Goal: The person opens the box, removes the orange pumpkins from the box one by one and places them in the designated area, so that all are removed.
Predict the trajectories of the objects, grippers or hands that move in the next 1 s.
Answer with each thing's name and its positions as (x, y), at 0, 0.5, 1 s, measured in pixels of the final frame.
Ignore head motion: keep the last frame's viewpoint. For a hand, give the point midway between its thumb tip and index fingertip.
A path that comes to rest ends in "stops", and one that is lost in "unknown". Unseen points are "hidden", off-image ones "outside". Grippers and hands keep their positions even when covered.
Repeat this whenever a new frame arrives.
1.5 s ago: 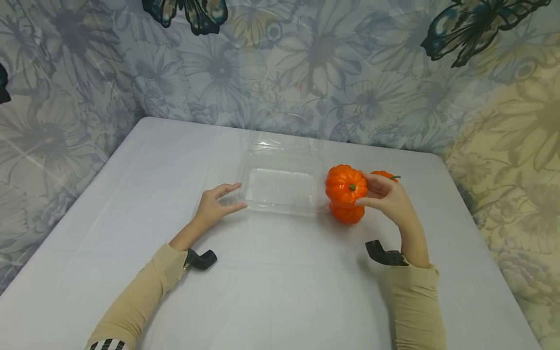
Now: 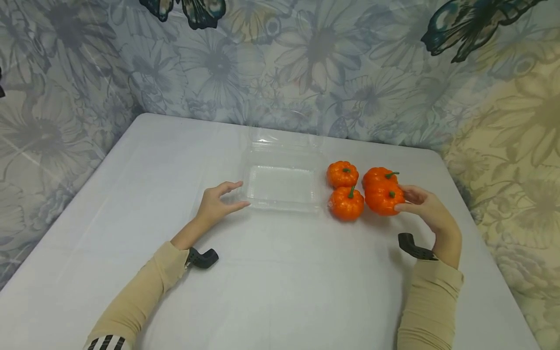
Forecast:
orange pumpkin: (384, 197) (390, 208) (387, 212)
right hand: (403, 197) (408, 207) (408, 210)

